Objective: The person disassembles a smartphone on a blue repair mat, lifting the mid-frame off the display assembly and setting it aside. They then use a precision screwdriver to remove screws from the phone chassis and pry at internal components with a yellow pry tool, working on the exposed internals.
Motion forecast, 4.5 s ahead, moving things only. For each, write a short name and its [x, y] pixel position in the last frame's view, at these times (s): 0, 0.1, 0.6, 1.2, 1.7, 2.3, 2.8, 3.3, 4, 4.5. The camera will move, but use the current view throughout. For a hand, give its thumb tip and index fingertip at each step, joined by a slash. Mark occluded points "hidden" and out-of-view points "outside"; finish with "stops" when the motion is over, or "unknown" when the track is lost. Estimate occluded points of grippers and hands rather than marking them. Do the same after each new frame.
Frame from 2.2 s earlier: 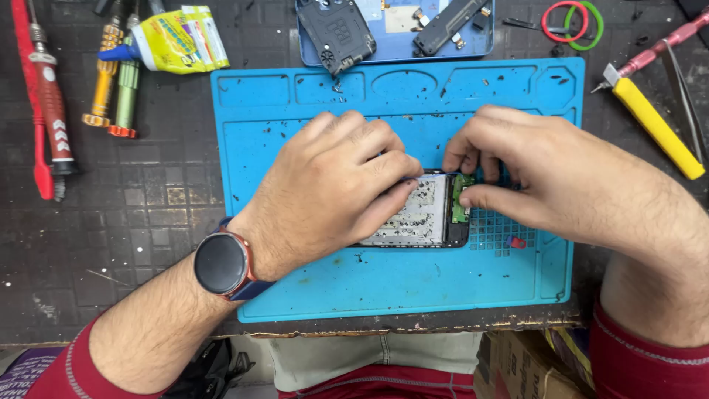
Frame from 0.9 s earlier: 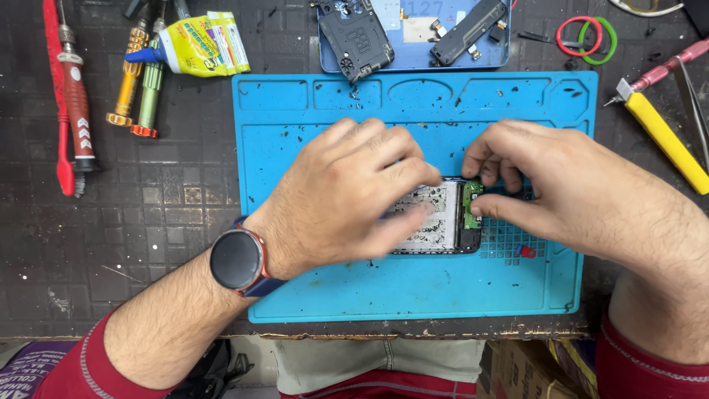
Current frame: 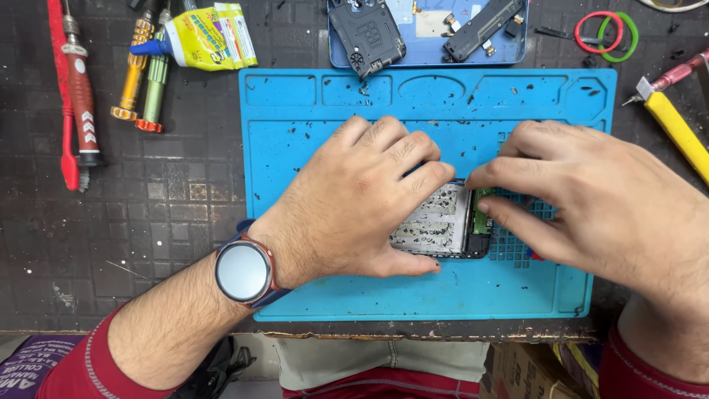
opened smartphone chassis: [417, 221] [417, 219] [407, 214] [413, 208] [406, 204] [402, 203] [411, 170] [436, 227] [432, 232] [442, 225]
left hand: [426, 269]/[442, 175] [426, 268]/[437, 178] [390, 267]/[389, 168] [406, 257]/[399, 168] [411, 259]/[422, 84] [401, 256]/[412, 131] [409, 214]/[388, 122] [431, 181]/[382, 194] [429, 166]/[397, 186] [415, 167]/[406, 180]
right hand: [489, 211]/[476, 186] [491, 210]/[468, 187] [485, 208]/[454, 187] [476, 195]/[422, 170] [469, 201]/[404, 172] [448, 209]/[390, 170] [508, 98]/[498, 71] [473, 164]/[466, 182] [481, 161]/[456, 183] [476, 158]/[471, 176]

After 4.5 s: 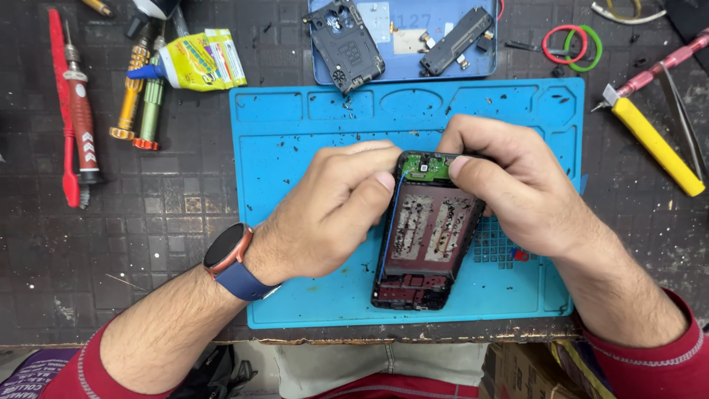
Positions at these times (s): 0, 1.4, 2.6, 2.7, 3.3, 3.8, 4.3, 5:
opened smartphone chassis: [428, 231] [438, 231] [449, 210] [450, 207] [454, 194] [453, 193] [458, 151] [442, 163]
left hand: [398, 176]/[391, 188] [398, 214]/[410, 210] [406, 228]/[443, 160] [403, 227]/[443, 152] [401, 236]/[440, 135] [402, 235]/[441, 170] [414, 230]/[437, 174] [400, 210]/[409, 163]
right hand: [458, 165]/[454, 182] [453, 167]/[453, 174] [497, 150]/[493, 153] [496, 145]/[493, 153] [502, 123]/[500, 134] [507, 125]/[504, 130] [541, 86]/[538, 92] [641, 86]/[540, 139]

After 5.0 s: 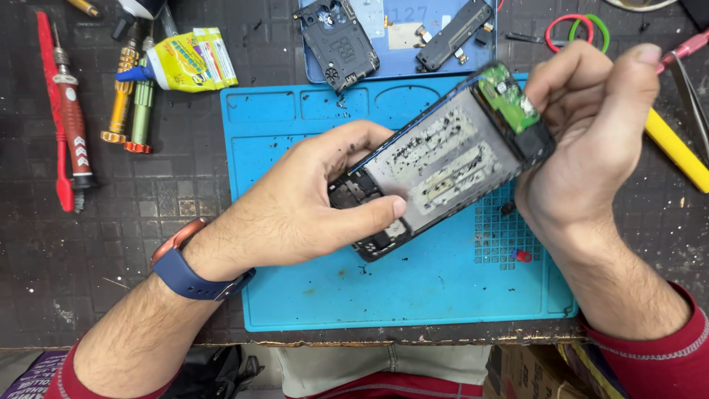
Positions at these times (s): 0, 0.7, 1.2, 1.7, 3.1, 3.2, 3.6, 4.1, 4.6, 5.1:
opened smartphone chassis: [441, 162] [411, 202] [410, 204] [407, 205] [410, 207] [409, 206] [408, 207] [403, 205] [402, 209] [386, 183]
narrow black plastic phone cover: [454, 34] [454, 34] [454, 34] [455, 31] [437, 61] [437, 60] [443, 42] outside [567, 24] [545, 30]
left hand: [398, 211]/[408, 162] [403, 242]/[405, 159] [382, 261]/[396, 162] [378, 257]/[398, 165] [381, 259]/[399, 167] [380, 259]/[400, 167] [378, 257]/[398, 167] [375, 257]/[384, 159] [379, 257]/[393, 144] [372, 238]/[363, 147]
right hand: [652, 77]/[544, 134] [677, 62]/[570, 104] [479, 77]/[516, 15] [461, 73]/outside [455, 84]/[464, 50] [459, 84]/[464, 62] [482, 50]/[483, 42] [574, 19]/outside [588, 3]/[557, 9] [550, 6]/outside

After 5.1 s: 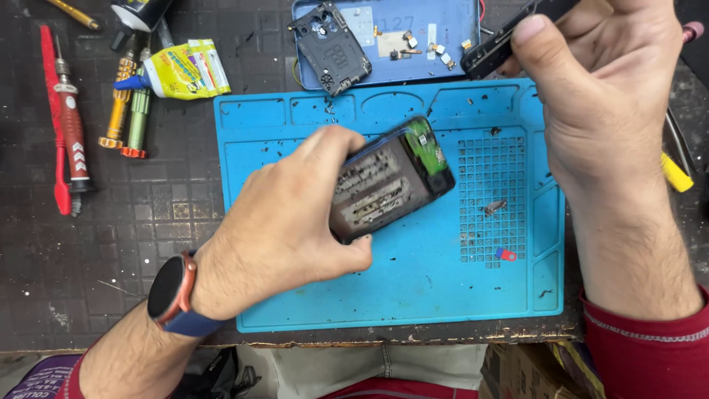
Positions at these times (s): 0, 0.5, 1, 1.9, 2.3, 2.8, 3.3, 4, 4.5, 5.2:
opened smartphone chassis: [374, 186] [386, 192] [368, 214] [385, 226] [386, 222] [386, 219] [386, 221] [387, 223] [390, 231] [392, 228]
narrow black plastic phone cover: [515, 39] [459, 68] [421, 101] [442, 93] [432, 120] [389, 148] [386, 153] [388, 157] [393, 165] [397, 162]
left hand: [362, 240]/[352, 152] [387, 203]/[398, 147] [366, 146]/[379, 138] [383, 160]/[387, 158] [370, 144]/[388, 149] [321, 120]/[381, 139] [354, 147]/[382, 141] [360, 155]/[388, 146] [374, 171]/[389, 157] [379, 165]/[380, 164]
right hand: [522, 17]/outside [459, 68]/[489, 35] [420, 104]/[448, 69] [454, 94]/[471, 60] [450, 138]/[465, 81] [397, 167]/[402, 119] [402, 174]/[405, 137] [431, 146]/[423, 138] [431, 155]/[429, 156] [417, 169]/[419, 158]

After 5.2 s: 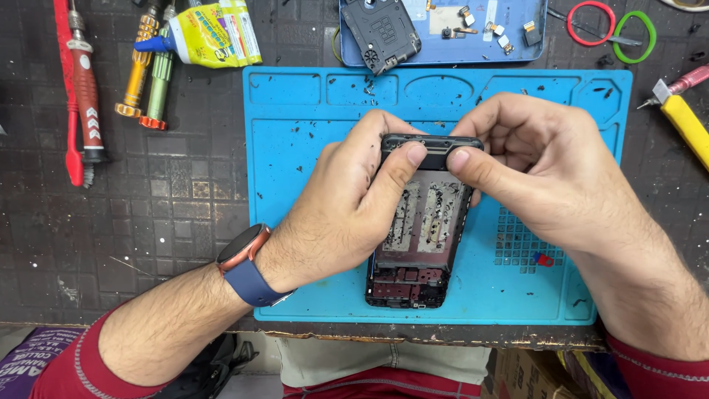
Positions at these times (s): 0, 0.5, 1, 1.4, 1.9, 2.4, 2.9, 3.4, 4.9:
opened smartphone chassis: [420, 222] [424, 200] [408, 211] [409, 163] [415, 168] [416, 200] [417, 193] stops
narrow black plastic phone cover: [432, 152] [447, 129] [441, 140] [470, 110] [484, 138] [482, 198] [482, 193] [482, 191] [477, 190]
pink precision screwdriver: [684, 82] [684, 82] [684, 82] [684, 82] [684, 82] [684, 82] outside outside hidden
left hand: [415, 155]/[413, 153] [407, 136]/[427, 160] [413, 137]/[424, 158] [448, 219]/[396, 92] [410, 220]/[418, 109] [398, 246]/[451, 147] [399, 244]/[443, 142] [399, 235]/[433, 149] [396, 238]/[427, 149]
right hand: [452, 161]/[454, 149] [475, 141]/[477, 128] [468, 158]/[467, 147] [492, 139]/[495, 122] [541, 83]/[520, 102] outside outside/[687, 53] outside outside

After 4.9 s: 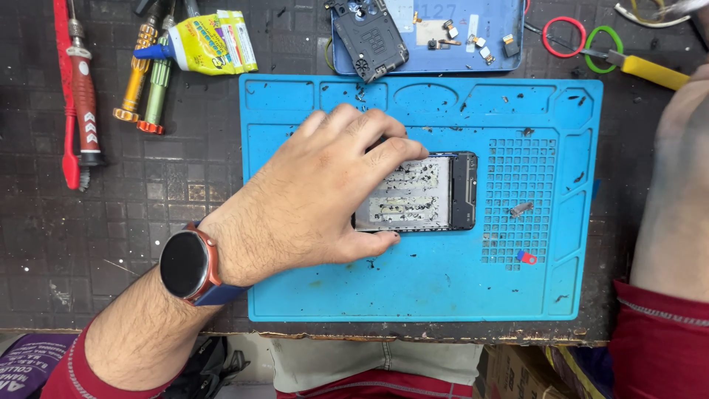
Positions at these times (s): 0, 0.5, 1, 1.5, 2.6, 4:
pink precision screwdriver: hidden [523, 137] [522, 138] [521, 162] [542, 165] [535, 185]
right hand: outside/[670, 1] [497, 153]/[568, 95] [488, 159]/[552, 103] [510, 178]/[538, 133] [517, 189]/[570, 167] [499, 195]/[547, 189]

